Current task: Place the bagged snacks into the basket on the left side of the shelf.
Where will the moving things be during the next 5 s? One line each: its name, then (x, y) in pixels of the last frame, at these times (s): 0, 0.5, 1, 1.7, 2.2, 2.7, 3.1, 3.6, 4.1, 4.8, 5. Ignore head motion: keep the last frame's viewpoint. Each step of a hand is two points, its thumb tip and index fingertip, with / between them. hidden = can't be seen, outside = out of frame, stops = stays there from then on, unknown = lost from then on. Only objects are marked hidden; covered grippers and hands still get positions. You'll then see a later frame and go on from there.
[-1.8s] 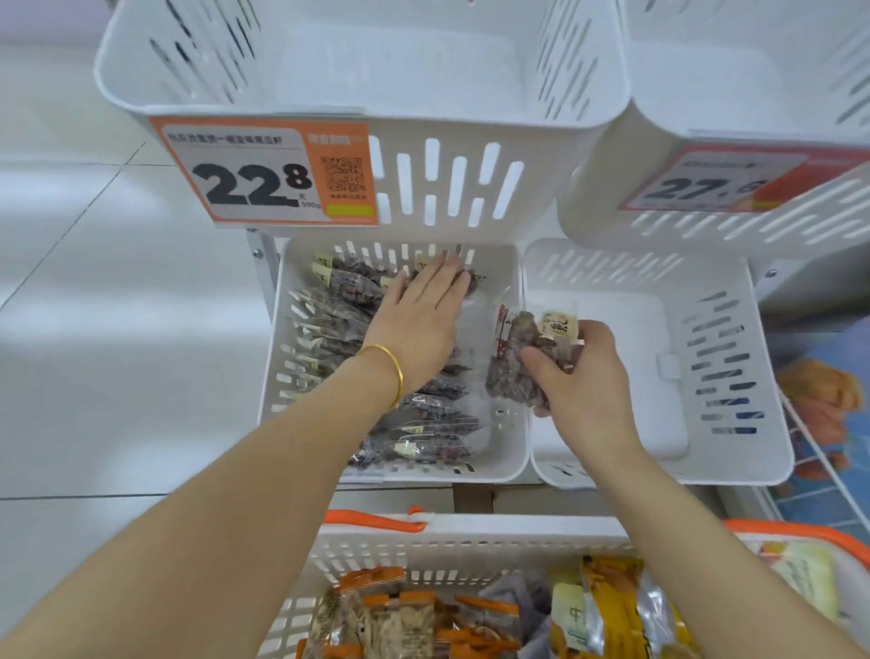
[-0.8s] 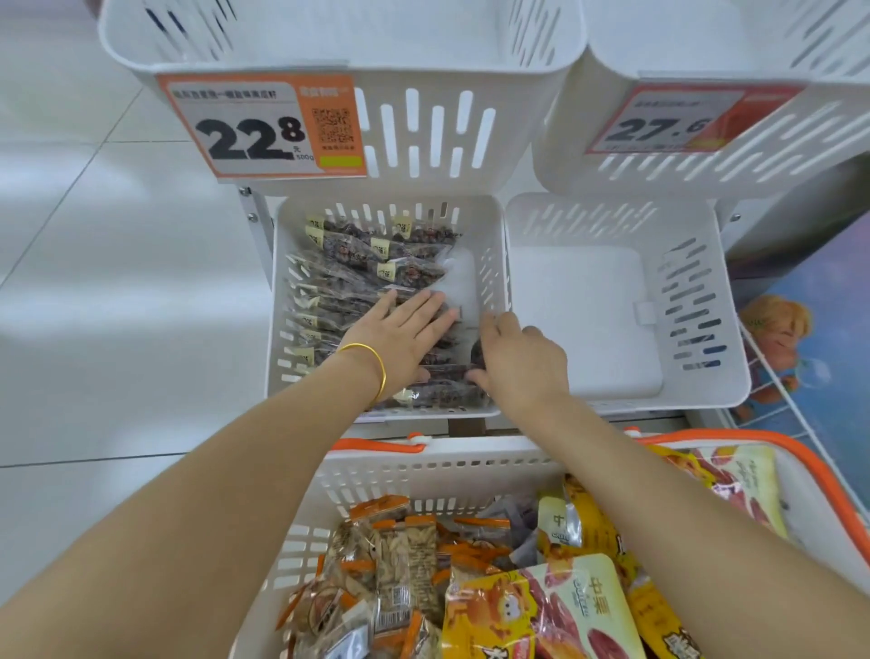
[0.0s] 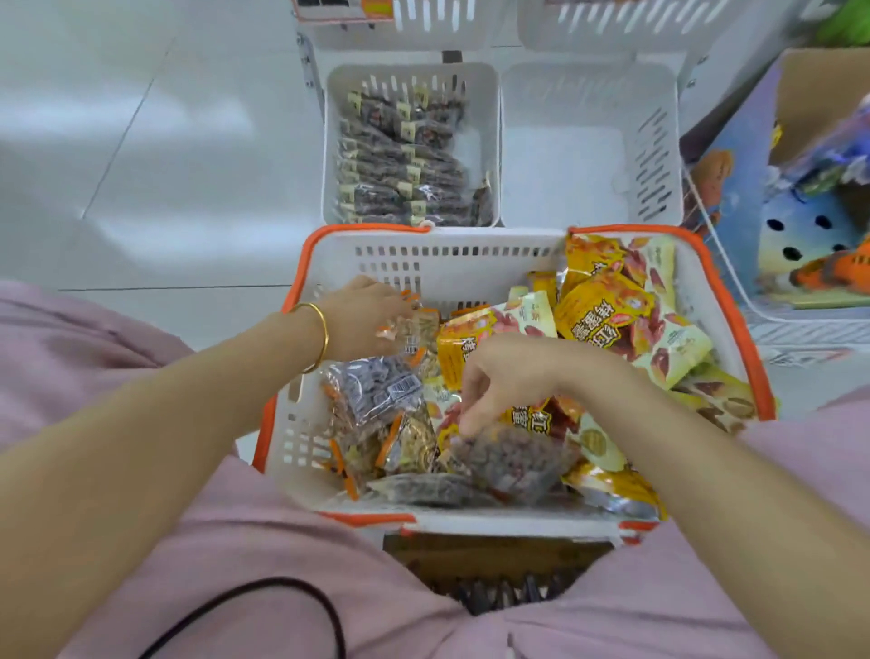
clear bag of dark snacks: (514, 462) (475, 379) (515, 264) (519, 247) (523, 255) (529, 251) (505, 249) (512, 244) (514, 234) (501, 130) (491, 98)
clear bag of dark snacks: (374, 391) (389, 380) (450, 239) (448, 251) (426, 257) (475, 202) (429, 245) (457, 200) (465, 204) (474, 145) (485, 110)
left hand: (406, 340)/(416, 306) (391, 366)/(376, 349) (437, 251)/(434, 222) (453, 250)/(442, 213) (433, 193)/(437, 215) (452, 184)/(458, 179) (437, 164)/(440, 187) (455, 165)/(482, 173) (456, 218)/(496, 191) (454, 121)/(442, 90) (435, 163)/(442, 143)
right hand: (453, 430)/(467, 419) (467, 339)/(472, 347) (537, 222)/(495, 236) (558, 216)/(519, 218) (559, 207)/(516, 218) (560, 219)/(520, 218) (544, 189)/(541, 201) (546, 197)/(541, 204) (558, 201)/(534, 205) (495, 114)/(522, 104) (491, 85)/(520, 77)

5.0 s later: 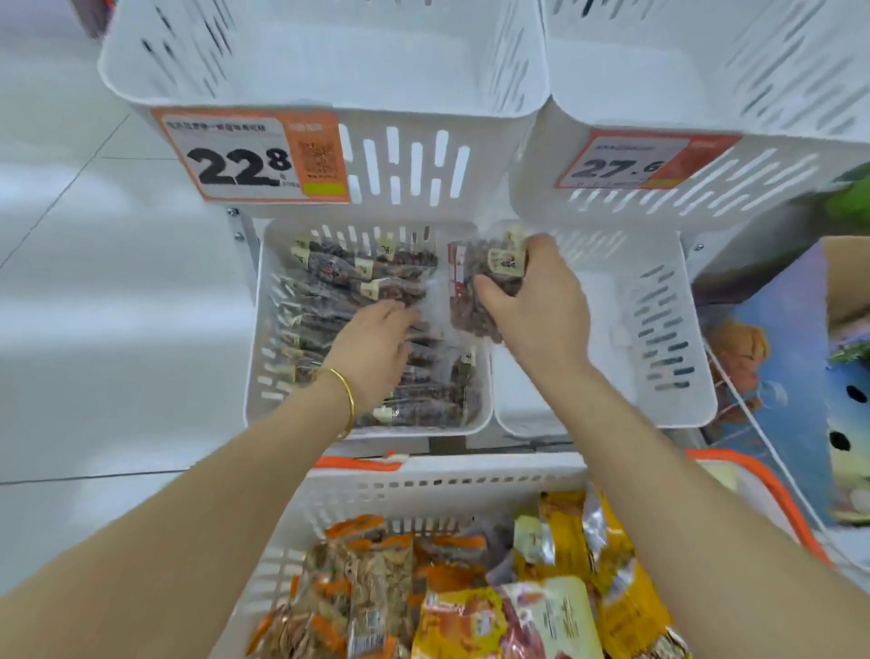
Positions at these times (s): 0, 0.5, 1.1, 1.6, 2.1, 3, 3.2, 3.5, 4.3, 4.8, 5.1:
clear bag of dark snacks: (483, 285) (458, 278) (459, 313) (462, 320) (465, 329) (462, 344) stops
clear bag of dark snacks: (472, 288) (451, 284) (447, 321) (449, 335) (451, 349) stops
clear bag of dark snacks: hidden hidden hidden hidden hidden outside outside outside (563, 598) (483, 438) (486, 274)
left hand: (405, 340)/(414, 312) (402, 355)/(413, 329) (389, 356)/(411, 329) (387, 355)/(408, 323) (381, 367)/(401, 325) outside/(353, 647) outside/(365, 658) outside (514, 639)/(521, 599) (431, 403)/(408, 371) (405, 310)/(405, 267)
right hand: (482, 269)/(519, 258) (450, 290)/(473, 235) (437, 330)/(480, 286) (450, 326)/(454, 279) (494, 331)/(480, 270) outside outside outside (630, 570)/(648, 590) (517, 445)/(522, 422) (494, 297)/(519, 291)

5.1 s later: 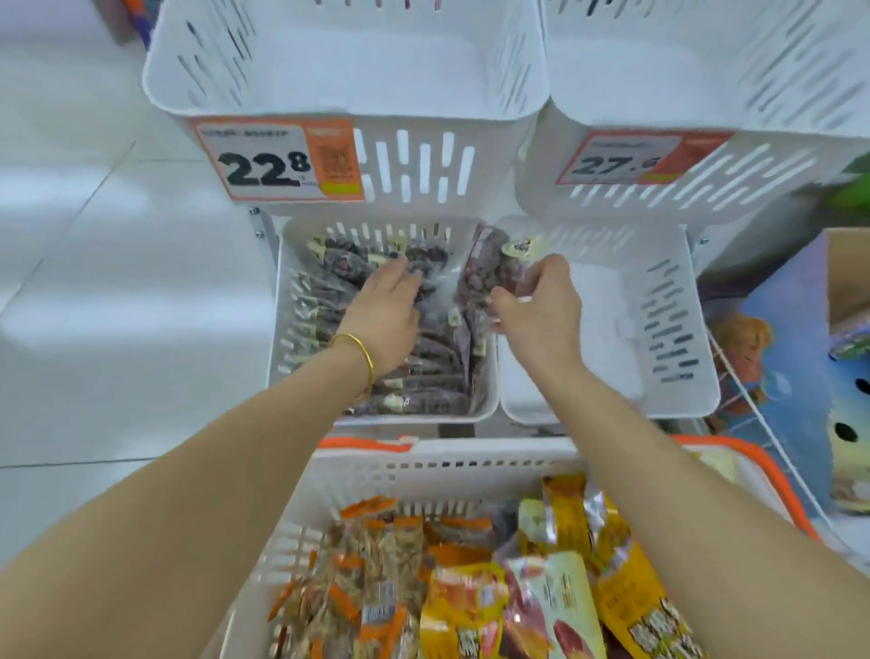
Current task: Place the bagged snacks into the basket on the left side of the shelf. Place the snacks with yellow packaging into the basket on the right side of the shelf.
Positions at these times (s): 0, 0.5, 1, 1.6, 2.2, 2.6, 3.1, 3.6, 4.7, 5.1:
clear bag of dark snacks: (492, 268) (471, 273) (451, 246) (450, 274) stops
yellow sweet potato pouch: (650, 618) (650, 618) (650, 618) (650, 618) (650, 618) (650, 618) (650, 618) (650, 618) (709, 541) (697, 518)
yellow sweet potato pouch: (510, 607) (510, 607) (510, 607) (510, 607) (510, 607) (510, 607) (510, 607) (510, 607) (521, 590) (476, 478)
left hand: (416, 303)/(416, 262) (408, 301)/(409, 257) (408, 301)/(407, 255) (406, 294)/(397, 245) (405, 300)/(399, 255) (406, 300)/(399, 255) (411, 313)/(405, 271) (498, 433)/(482, 383) (544, 604)/(521, 562) (494, 456)/(457, 450)
right hand: (500, 289)/(523, 283) (472, 271)/(497, 267) (451, 258)/(466, 247) (431, 300)/(460, 250) (430, 300)/(443, 255) (421, 311)/(434, 287) (428, 328)/(430, 300) (621, 434)/(602, 384) (719, 543)/(744, 526) (767, 538)/(739, 477)

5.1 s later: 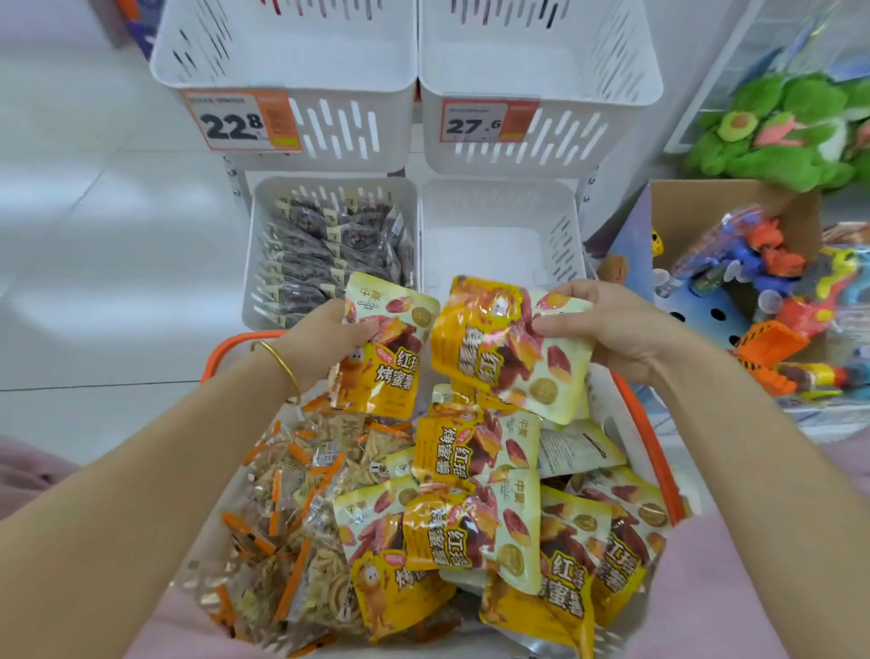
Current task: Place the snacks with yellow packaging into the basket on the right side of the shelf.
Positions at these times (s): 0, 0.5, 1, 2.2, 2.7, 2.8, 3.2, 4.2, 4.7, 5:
yellow sweet potato pouch: (511, 347) (476, 396) (463, 304) stops
yellow sweet potato pouch: (385, 347) (417, 344) (439, 281) (461, 320) stops
yellow sweet potato pouch: (536, 379) (536, 379) (536, 379) (536, 379) (524, 373) (518, 381) (555, 338) (507, 274) (455, 266) (460, 258)
yellow sweet potato pouch: (476, 446) (476, 446) (476, 446) (476, 446) (478, 445) (478, 447) (486, 419) (470, 252) (452, 281) (457, 276)
left hand: (386, 316)/(369, 324) (435, 307)/(424, 318) (463, 297)/(444, 254) (401, 329)/(411, 314) (453, 424)/(433, 393) (453, 426)/(424, 391) (454, 406)/(447, 398) (482, 267)/(462, 260) (430, 302)/(432, 284) (442, 298)/(446, 272)
right hand: (529, 336)/(528, 313) (476, 324)/(487, 323) (480, 304)/(478, 271) (501, 305)/(494, 289) (545, 373)/(591, 348) (554, 375)/(587, 364) (599, 328)/(594, 334) (528, 282)/(531, 255) (472, 268)/(465, 259) (466, 278)/(468, 253)

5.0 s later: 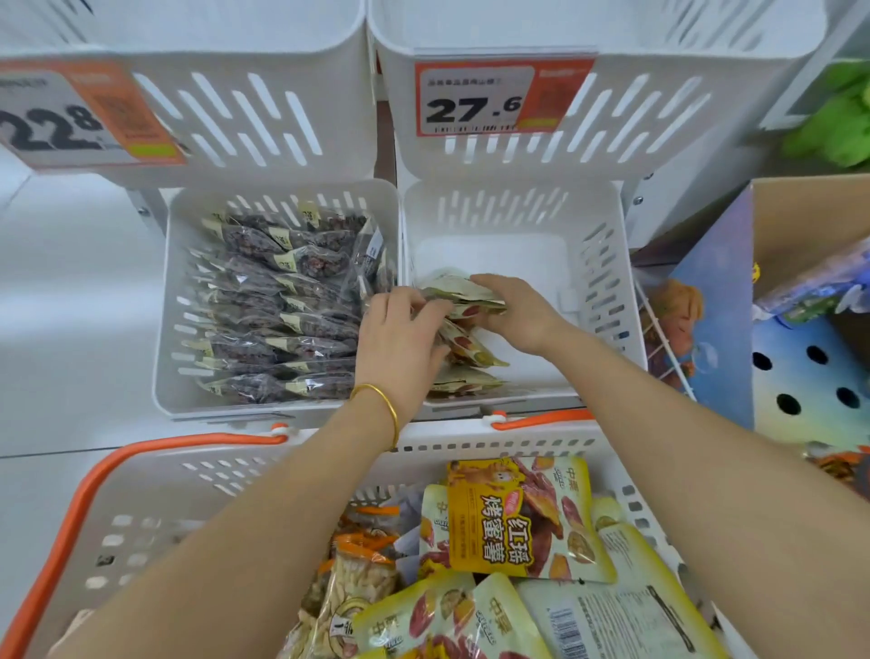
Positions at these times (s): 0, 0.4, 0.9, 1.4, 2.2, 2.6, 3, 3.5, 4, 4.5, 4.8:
yellow sweet potato pouch: (455, 315) (450, 319) (459, 339) stops
yellow sweet potato pouch: (483, 628) (483, 628) (483, 628) (452, 611) (564, 493) (553, 477) (567, 423) (564, 337) (531, 338) stops
yellow sweet potato pouch: (526, 516) (526, 516) (526, 516) (518, 524) (513, 531) (476, 512) (504, 417) (569, 368) (542, 375) stops
yellow sweet potato pouch: (618, 611) (618, 611) (618, 611) (618, 611) (618, 611) (618, 611) (618, 611) (618, 611) (618, 611) (618, 611) (567, 613)
left hand: (435, 354)/(439, 316) (420, 335)/(425, 323) (414, 362)/(419, 346) (447, 568)/(459, 545) (493, 529)/(489, 551) (495, 495)/(482, 478) (490, 411)/(469, 361) (479, 346)/(481, 307) (465, 362)/(474, 326) (461, 434)/(481, 404) (448, 543)/(477, 513)
right hand: (468, 315)/(470, 277) (468, 317)/(461, 292) (480, 338)/(490, 278) (490, 640)/(557, 643) (657, 515)/(656, 537) (643, 489)/(641, 517) (651, 438)/(621, 411) (577, 343)/(566, 321) (543, 367)/(544, 297) (591, 429)/(561, 386) outside/(552, 565)

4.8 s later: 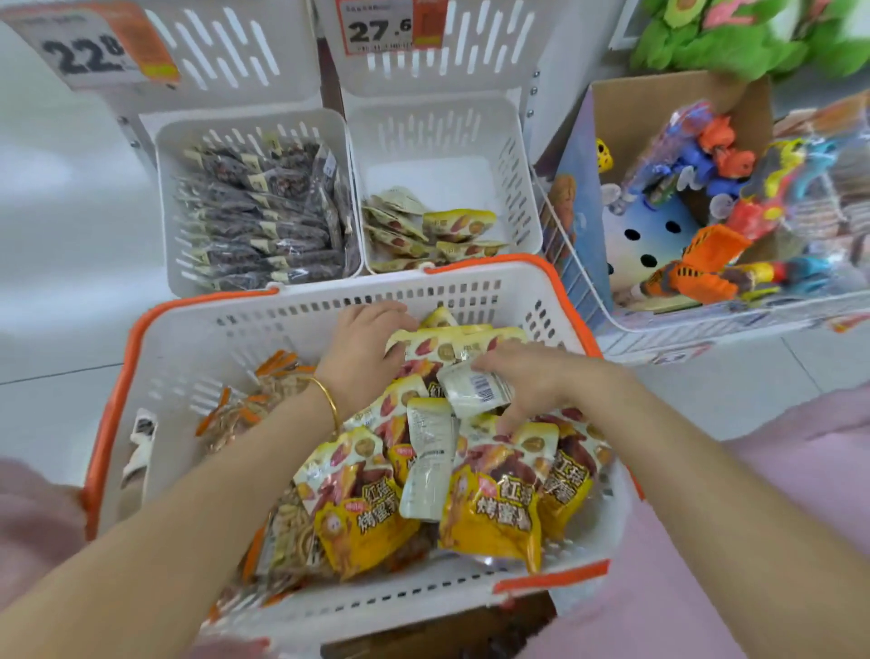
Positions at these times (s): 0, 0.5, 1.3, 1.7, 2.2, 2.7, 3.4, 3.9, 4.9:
yellow sweet potato pouch: (483, 385) (446, 324) (396, 338) (391, 285) (415, 289) (408, 192) (434, 193) (436, 192) (432, 234)
yellow sweet potato pouch: (498, 489) (498, 489) (489, 490) (459, 314) (463, 310) (447, 209) (431, 182) (430, 181) (427, 225)
left hand: (397, 338)/(416, 321) (385, 377)/(391, 361) (373, 311)/(365, 316) (383, 300)/(389, 296) (429, 322)/(435, 292) (437, 235)/(405, 208) (395, 221)/(406, 195) (398, 224)/(397, 197) (357, 411)/(348, 362)
right hand: (495, 429)/(473, 361) (478, 295)/(473, 312) (485, 439)/(523, 431) (503, 283)/(502, 292) (497, 275)/(494, 281) (475, 191)/(468, 179) (454, 197)/(435, 176) (432, 209)/(439, 178) (417, 425)/(419, 384)

